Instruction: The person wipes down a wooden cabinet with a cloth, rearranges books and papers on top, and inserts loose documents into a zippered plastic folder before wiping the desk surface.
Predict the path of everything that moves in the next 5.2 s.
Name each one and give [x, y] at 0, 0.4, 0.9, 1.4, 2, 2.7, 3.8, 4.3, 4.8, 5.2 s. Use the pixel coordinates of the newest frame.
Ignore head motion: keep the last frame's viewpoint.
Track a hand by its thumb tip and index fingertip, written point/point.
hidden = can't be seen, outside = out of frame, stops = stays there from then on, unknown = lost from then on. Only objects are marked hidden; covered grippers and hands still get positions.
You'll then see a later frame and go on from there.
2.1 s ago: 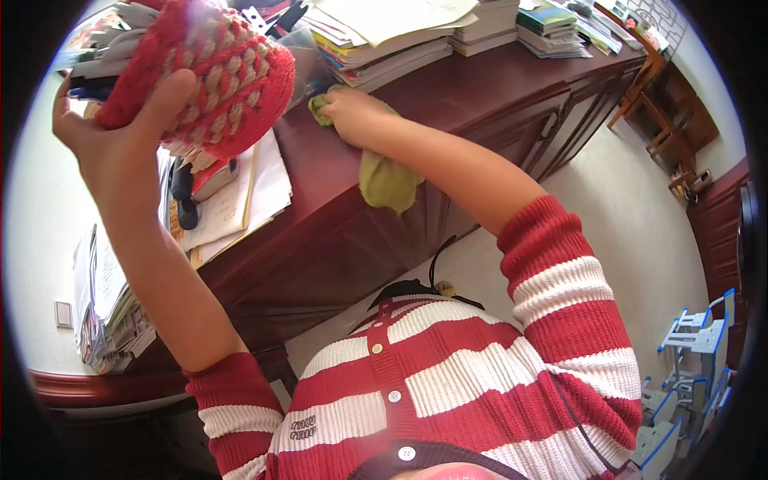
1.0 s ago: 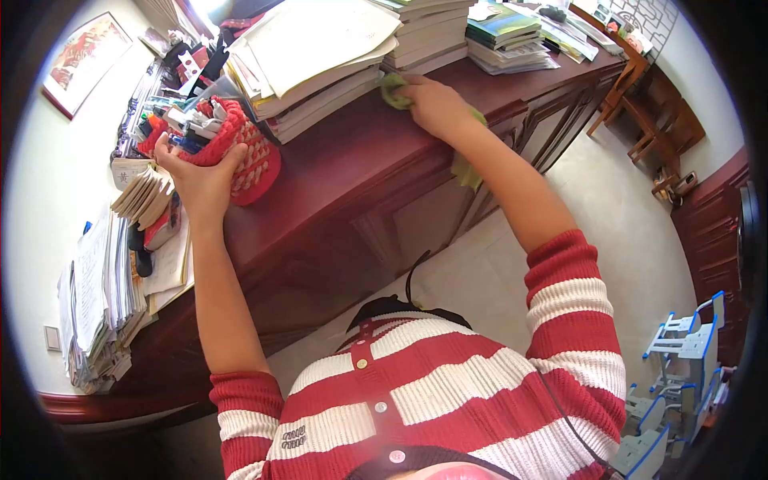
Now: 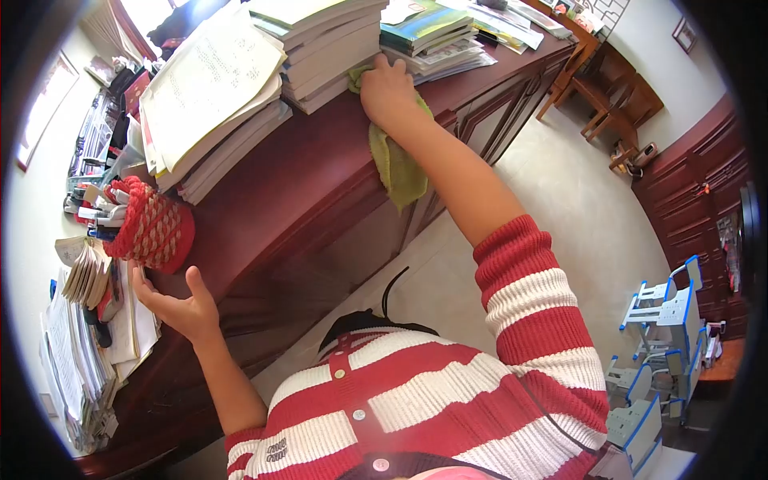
green cleaning cloth: [394, 150] [439, 134] [405, 110] [477, 110] [260, 303] [282, 281] [311, 278] [257, 417] [267, 440] [141, 433]
left hand: [191, 261]/[133, 264] [184, 265]/[134, 267] [197, 265]/[144, 265] [206, 275]/[155, 261] [220, 405]/[180, 363] [282, 436]/[259, 424] [370, 388]/[348, 387] [331, 399]/[325, 382] [273, 458]/[265, 429] outside/[293, 473]
right hand: [371, 84]/[373, 84] [445, 98]/[445, 97] [394, 138]/[388, 134] [474, 81]/[475, 74] [273, 292]/[264, 289] [279, 254]/[284, 222] [307, 279]/[305, 272] [248, 391]/[228, 395] [281, 442]/[259, 427] [153, 435]/[141, 439]

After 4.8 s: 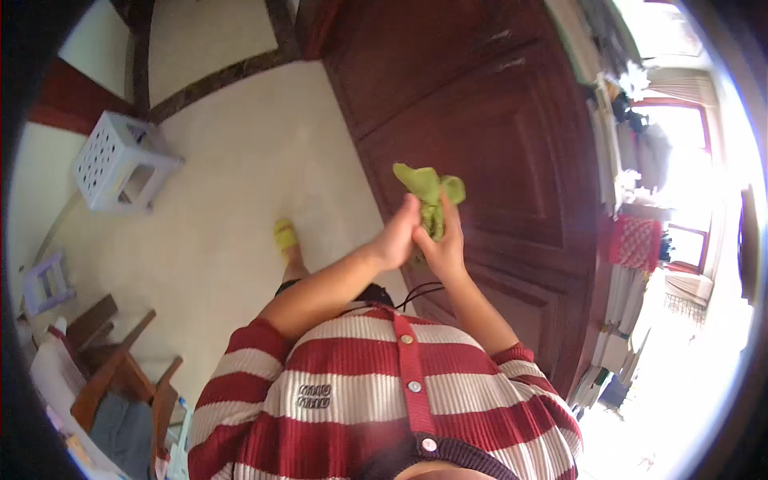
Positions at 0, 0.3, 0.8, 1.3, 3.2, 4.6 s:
green cleaning cloth: [430, 192] [550, 38] outside hidden hidden [326, 95]
left hand: [412, 193]/[440, 196] [282, 151]/[294, 151] [213, 118]/[223, 126] [219, 32]/[223, 44] outside outside
right hand: [429, 219]/[446, 189] [526, 38]/[536, 19] outside outside outside [320, 95]/[323, 87]

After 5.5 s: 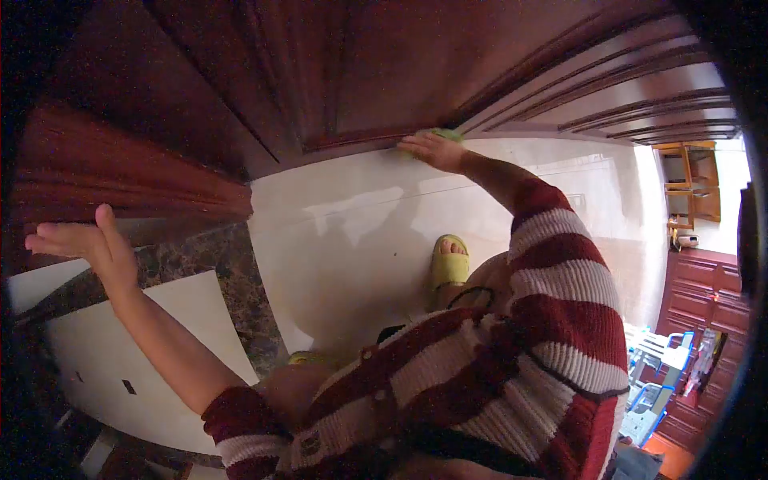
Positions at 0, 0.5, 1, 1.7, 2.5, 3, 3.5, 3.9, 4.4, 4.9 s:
green cleaning cloth: [442, 137] [544, 65] [665, 23] hidden [409, 47] [312, 139] [339, 156] [320, 160] [533, 50] [571, 41]
right hand: [419, 157]/[401, 146] [567, 79]/[551, 49] unknown

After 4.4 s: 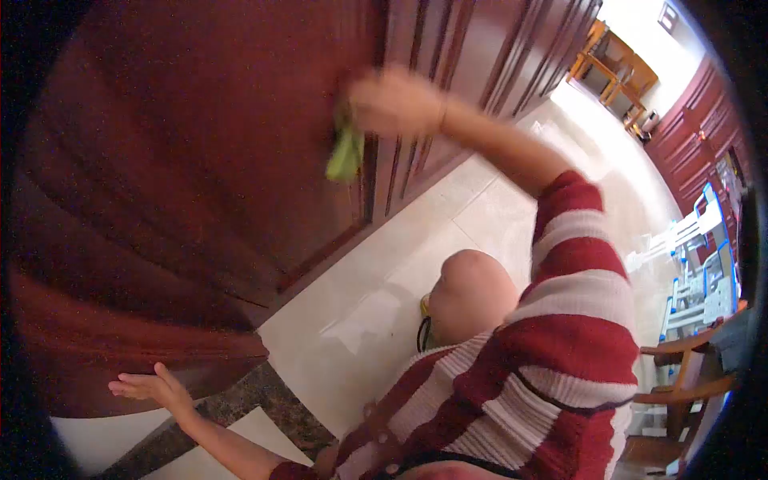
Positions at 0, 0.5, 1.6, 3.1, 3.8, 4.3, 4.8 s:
green cleaning cloth: [347, 142] [382, 99] [411, 197] [369, 255] outside outside outside
left hand: [156, 361]/[117, 377] [186, 290]/[126, 308] unknown
right hand: [367, 123]/[351, 110] [390, 125]/[389, 108] [413, 200]/[425, 181] [386, 225]/[377, 223] outside outside outside

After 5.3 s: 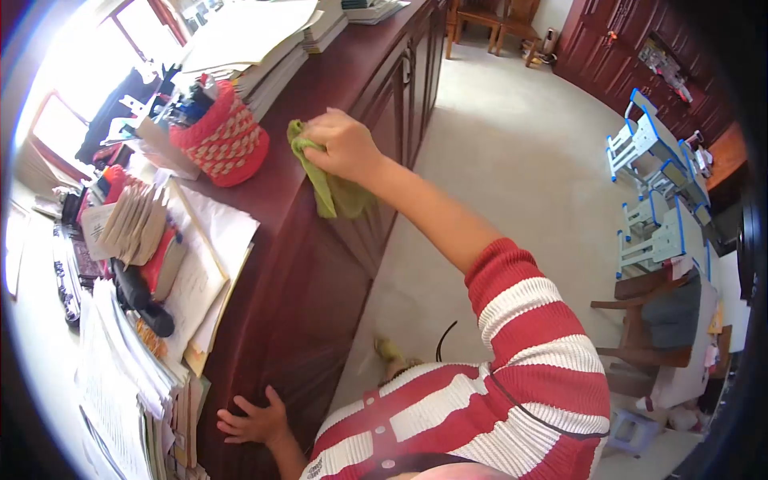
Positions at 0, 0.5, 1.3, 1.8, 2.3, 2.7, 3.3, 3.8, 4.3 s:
green cleaning cloth: [326, 180] [403, 47] [380, 55] [369, 69] [320, 132] [413, 44] [406, 85] [402, 161] [400, 199]
left hand: [264, 386]/[229, 395] [258, 364]/[223, 380] [240, 367]/[213, 393] [235, 378]/[216, 391] [247, 357]/[217, 385] [252, 361]/[218, 392] [367, 103]/[327, 86] unknown
right hand: [309, 149]/[303, 137] [388, 28]/[387, 24] [350, 37]/[351, 39] [333, 54]/[320, 59] [318, 167]/[307, 154] [399, 14]/[396, 11] [403, 75]/[398, 64] unknown

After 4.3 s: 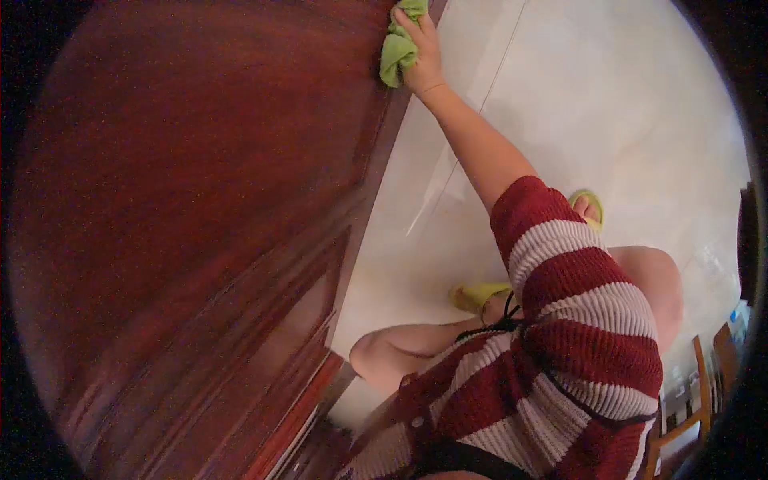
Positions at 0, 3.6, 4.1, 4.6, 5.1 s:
green cleaning cloth: [398, 46] hidden hidden outside hidden

